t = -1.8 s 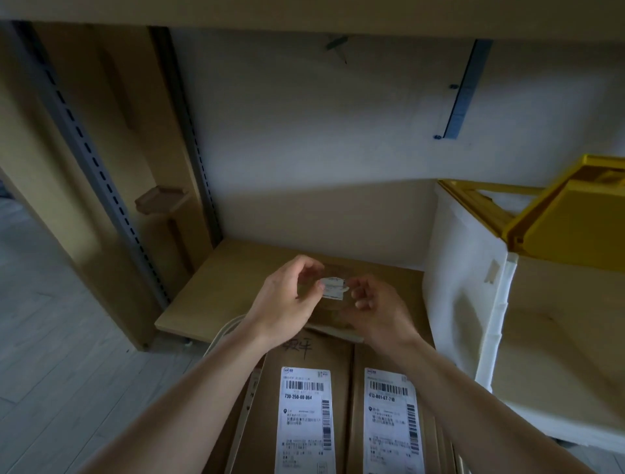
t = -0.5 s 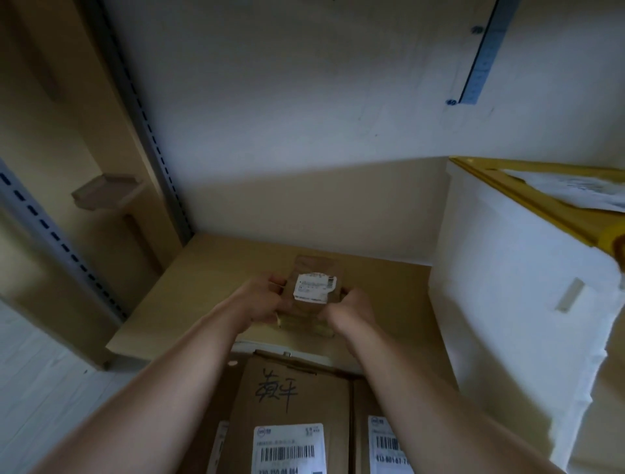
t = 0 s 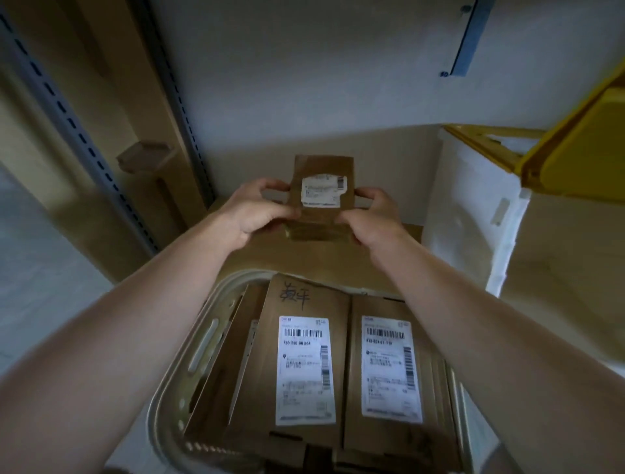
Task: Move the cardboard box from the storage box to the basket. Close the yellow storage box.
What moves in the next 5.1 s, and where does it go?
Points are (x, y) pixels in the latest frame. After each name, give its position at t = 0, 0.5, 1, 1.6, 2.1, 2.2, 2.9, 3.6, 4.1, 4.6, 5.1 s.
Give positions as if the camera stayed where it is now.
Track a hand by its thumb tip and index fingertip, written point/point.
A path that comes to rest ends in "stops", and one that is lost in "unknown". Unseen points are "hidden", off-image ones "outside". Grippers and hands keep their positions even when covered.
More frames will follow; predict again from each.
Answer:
small cardboard box with torn white label: (321, 196) (299, 214) (216, 270) (201, 327) (208, 339) (209, 340) (205, 340) (238, 341) stops
yellow folding storage box lid: (586, 142) (586, 142) (586, 142) (586, 142) (586, 142) (586, 142) (586, 142) (586, 142) (586, 142) (586, 142) outside
left hand: (303, 218)/(294, 190) (272, 241)/(260, 204) (194, 282)/(186, 242) (175, 340)/(182, 300) (181, 356)/(186, 311) (179, 356)/(185, 314) (206, 299)/(194, 270) (279, 337)/(271, 247) (343, 307)/(333, 213) (546, 283)/(509, 193) (573, 176)/(559, 157)
right hand: (331, 218)/(351, 190) (309, 251)/(343, 205) (236, 311)/(267, 264) (236, 340)/(236, 330) (249, 334)/(253, 323) (249, 334)/(253, 325) (241, 321)/(264, 299) (300, 354)/(294, 252) (341, 299)/(352, 202) (540, 251)/(559, 182) outside

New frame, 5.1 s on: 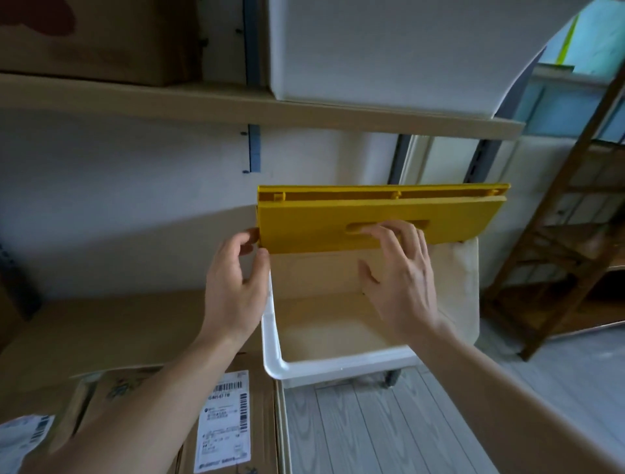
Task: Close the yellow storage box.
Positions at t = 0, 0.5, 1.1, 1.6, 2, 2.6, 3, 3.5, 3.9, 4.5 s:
yellow folding storage box lid: (381, 217) (384, 223) (391, 230) (400, 252) (408, 288) (386, 319) (376, 313) (371, 309) stops
left hand: (267, 245)/(266, 234) (253, 251)/(263, 246) (257, 287)/(270, 286) (257, 283)/(270, 284) (260, 287)/(269, 285) (258, 283)/(269, 286) (256, 278)/(273, 284) stops
right hand: (364, 263)/(368, 230) (389, 261)/(381, 230) (405, 271)/(389, 236) (422, 287)/(397, 249) (428, 322)/(396, 281) (401, 360)/(369, 329) (397, 369)/(369, 344) (381, 357)/(358, 340) (373, 344)/(390, 334) (354, 309)/(375, 323)

